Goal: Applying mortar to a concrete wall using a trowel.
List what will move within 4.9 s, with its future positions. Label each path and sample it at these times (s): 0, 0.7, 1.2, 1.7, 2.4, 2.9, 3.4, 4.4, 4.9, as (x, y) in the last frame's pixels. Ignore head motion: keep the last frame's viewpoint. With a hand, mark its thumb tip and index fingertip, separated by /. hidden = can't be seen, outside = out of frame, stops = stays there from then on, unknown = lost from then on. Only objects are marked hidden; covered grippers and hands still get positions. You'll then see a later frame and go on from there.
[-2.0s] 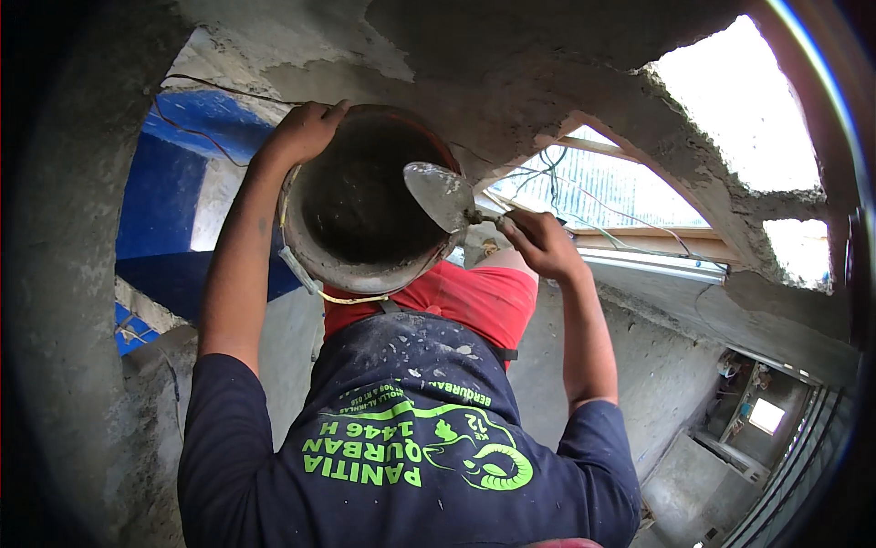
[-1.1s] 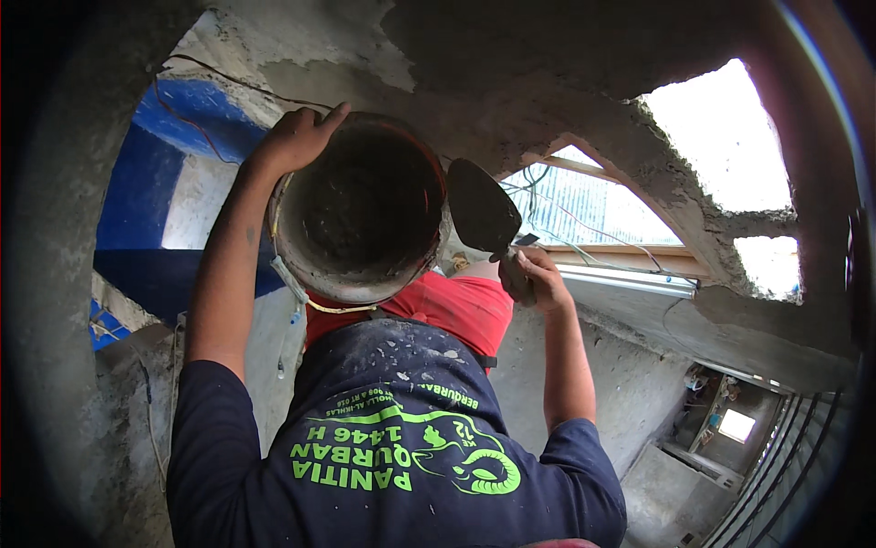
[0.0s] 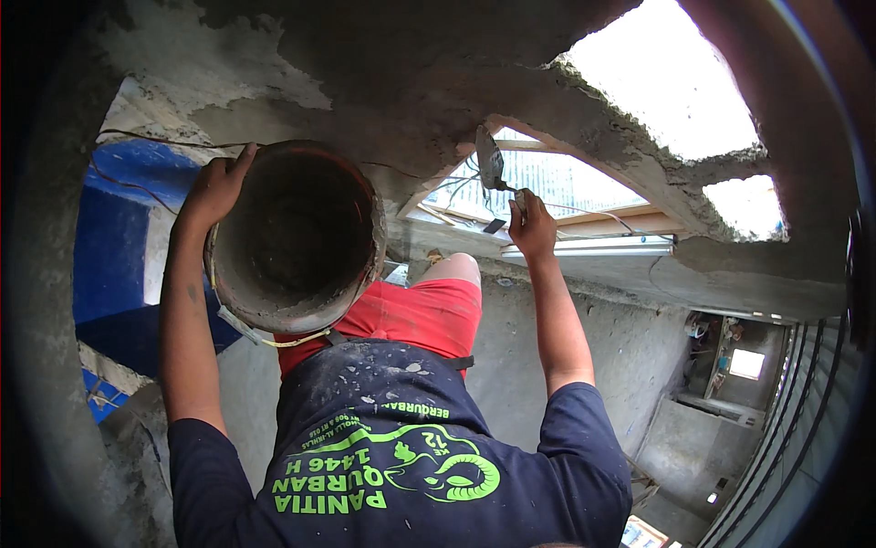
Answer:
metal trowel: (495, 170) (470, 187) (474, 186) (497, 170) (478, 171) (479, 185) (475, 190) (474, 191) (468, 205)
right hand: (514, 206)/(523, 192) (493, 215)/(498, 203) (498, 216)/(504, 204) (512, 202)/(523, 188) (496, 209)/(504, 202) (495, 216)/(503, 206) (497, 216)/(504, 206) (498, 217)/(505, 208) (495, 221)/(500, 216)

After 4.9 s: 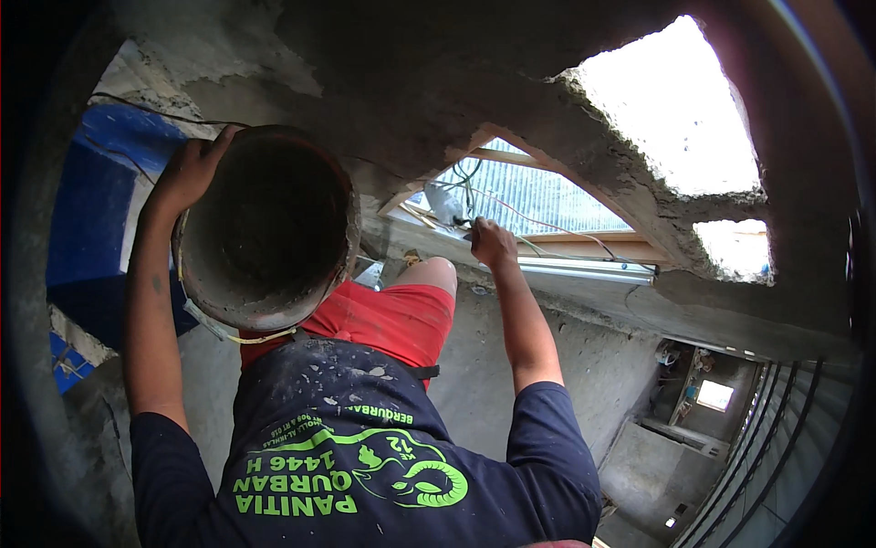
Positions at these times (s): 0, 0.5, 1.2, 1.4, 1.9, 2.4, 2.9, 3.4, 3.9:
metal trowel: (449, 211) (450, 195) (436, 244) (429, 241) (400, 238) (420, 225) (364, 255) (368, 254) (452, 206)
left hand: (234, 129)/(209, 163) (236, 128)/(212, 158) (232, 129)/(212, 159) (247, 129)/(224, 150) (247, 143)/(223, 151) (246, 136)/(220, 157) (254, 133)/(228, 157) (254, 138)/(229, 159) (239, 129)/(214, 161)
right hand: (475, 230)/(481, 226) (468, 221)/(474, 215) (453, 270)/(427, 276) (452, 270)/(429, 282) (444, 269)/(440, 249) (467, 250)/(469, 241) (426, 245)/(424, 239) (417, 256)/(405, 281) (442, 276)/(422, 242)

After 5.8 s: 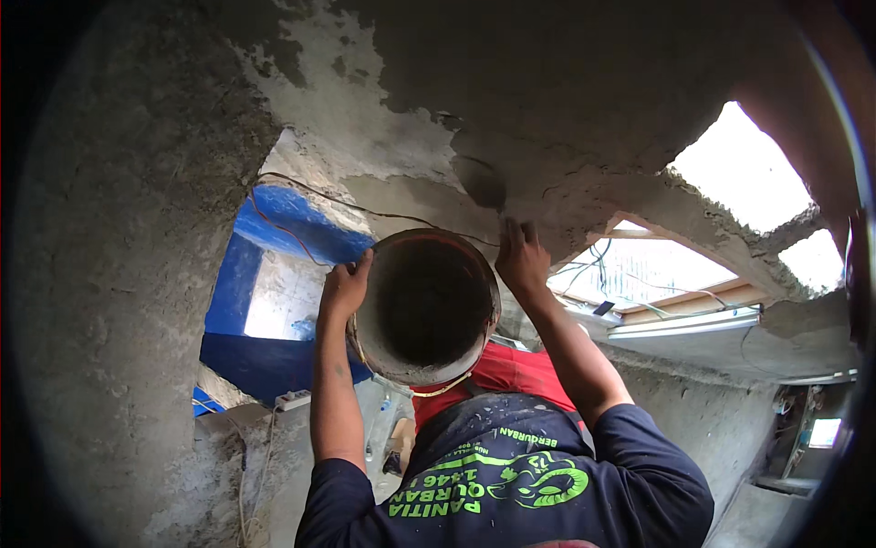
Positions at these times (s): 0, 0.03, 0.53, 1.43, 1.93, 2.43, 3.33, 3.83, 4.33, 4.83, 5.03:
round mortar bucket: (424, 307) (425, 306) (430, 307) (436, 304) (456, 304) (461, 310) (477, 321) stops
metal trowel: (486, 192) (486, 193) (495, 200) (555, 271) (564, 309) (537, 301) (501, 328) (499, 315) (503, 335) (484, 338) (476, 346)
left hand: (367, 250)/(357, 280) (368, 249)/(357, 278) (377, 251)/(364, 281) (395, 239)/(373, 262) (429, 231)/(398, 254) (447, 235)/(414, 249) (469, 236)/(443, 254) (479, 237)/(452, 256) (482, 237)/(452, 255) stops
right hand: (506, 236)/(509, 214) (507, 237)/(509, 215) (515, 240)/(517, 218) (576, 299)/(554, 305) (589, 332)/(562, 347) (591, 307)/(583, 294) (550, 320)/(540, 316) (541, 321)/(542, 320) (538, 340)/(537, 339) (518, 334)/(522, 331) (514, 335)/(527, 338)

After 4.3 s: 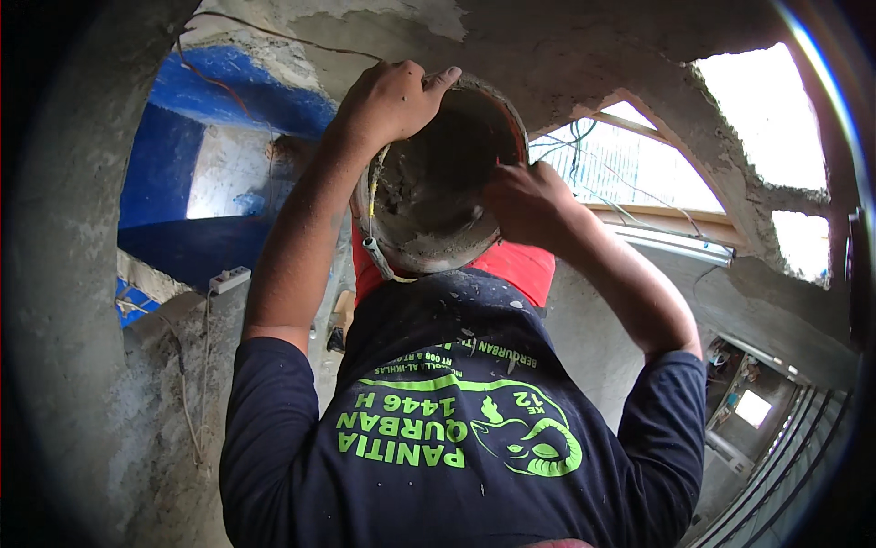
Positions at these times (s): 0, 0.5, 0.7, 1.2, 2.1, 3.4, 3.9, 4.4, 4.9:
round mortar bucket: (441, 174) (439, 177) (437, 175) (434, 174) (373, 164) (366, 167) stops
metal trowel: (465, 196) (441, 197) (430, 206) (455, 211) outside outside (456, 14) outside (456, 37)
left hand: (454, 74)/(411, 95) (459, 78)/(412, 99) (458, 77)/(412, 97) (435, 66)/(394, 96) (301, 94)/(300, 126) (278, 105)/(283, 139) stops
right hand: (507, 207)/(505, 205) (482, 197)/(487, 195) (477, 198)/(491, 205) (508, 208)/(496, 236) (474, 67)/(490, 26) (455, 70)/(447, 30) (481, 87)/(482, 50) (459, 66)/(445, 25) (484, 98)/(474, 61)

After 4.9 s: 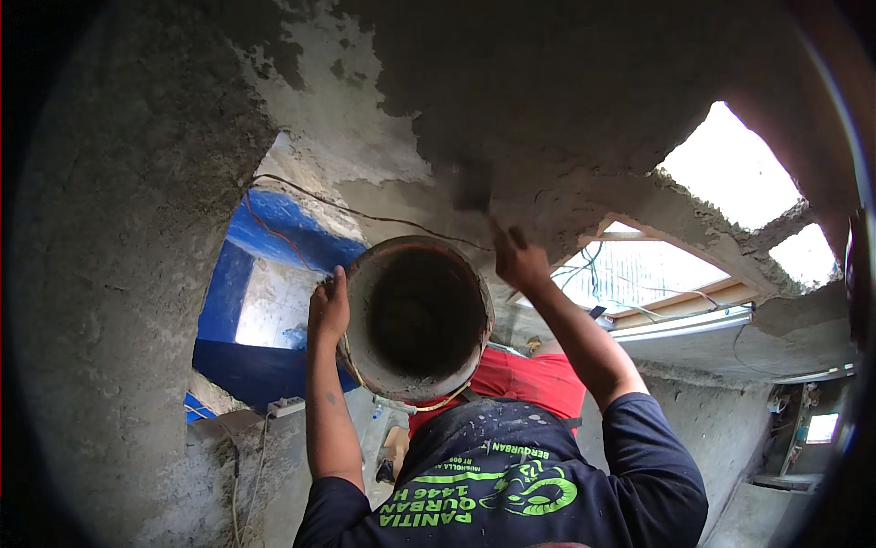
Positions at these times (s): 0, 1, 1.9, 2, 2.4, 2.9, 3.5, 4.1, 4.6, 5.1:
round mortar bucket: (415, 318) (419, 319) (415, 315) (415, 317) (412, 315) (412, 319) (431, 305) (436, 305) (420, 309) (416, 314)
metal trowel: (476, 195) (444, 184) (456, 144) (457, 169) (476, 183) (506, 299) (507, 308) (509, 302) (486, 209) (497, 206)
left hand: (341, 266)/(346, 292) (345, 262)/(346, 294) (345, 262)/(341, 281) (343, 263)/(338, 282) (342, 260)/(345, 283) (346, 263)/(344, 284) (390, 233)/(369, 258) (400, 235)/(376, 259) (371, 249)/(356, 270) (365, 255)/(354, 277)
right hand: (506, 246)/(494, 215) (487, 233)/(464, 199) (480, 192)/(467, 161) (484, 216)/(467, 187) (507, 239)/(491, 206) (515, 325)/(516, 319) (515, 332)/(521, 340) (521, 329)/(523, 339) (516, 265)/(522, 241) (525, 248)/(519, 226)

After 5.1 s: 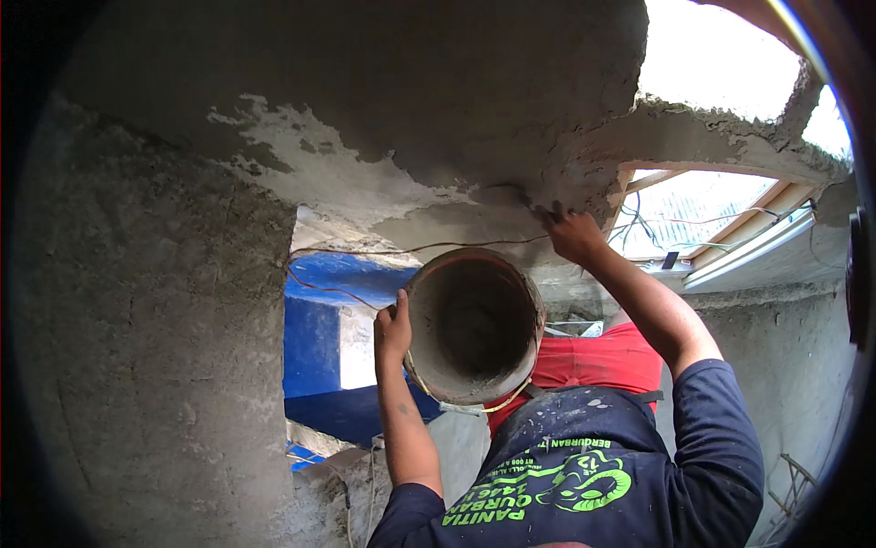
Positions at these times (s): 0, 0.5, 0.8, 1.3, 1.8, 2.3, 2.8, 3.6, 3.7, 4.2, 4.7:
round mortar bucket: (471, 326) (477, 317) (475, 323) (470, 321) (470, 323) (475, 316) (485, 318) (489, 318) stops
metal trowel: (512, 199) (510, 193) (495, 171) (481, 168) (572, 263) (575, 282) (608, 280) (615, 295) (620, 303) (562, 275) (635, 265)
left hand: (404, 289)/(406, 310) (415, 273)/(411, 296) (407, 281)/(407, 298) (403, 279)/(397, 286) (403, 283)/(399, 290) (422, 264)/(413, 282) (434, 260)/(423, 279) (442, 263)/(427, 284) (441, 264)/(427, 286) (458, 263)/(439, 281) (449, 263)/(436, 279)
right hand: (554, 229)/(541, 209) (552, 238)/(547, 212) (541, 204)/(517, 181) (536, 206)/(513, 179) (592, 292)/(594, 279) (595, 303)/(584, 317) (629, 309)/(609, 322) (652, 307)/(648, 294) (655, 306)/(654, 293) (613, 276)/(610, 259) (664, 285)/(669, 275)

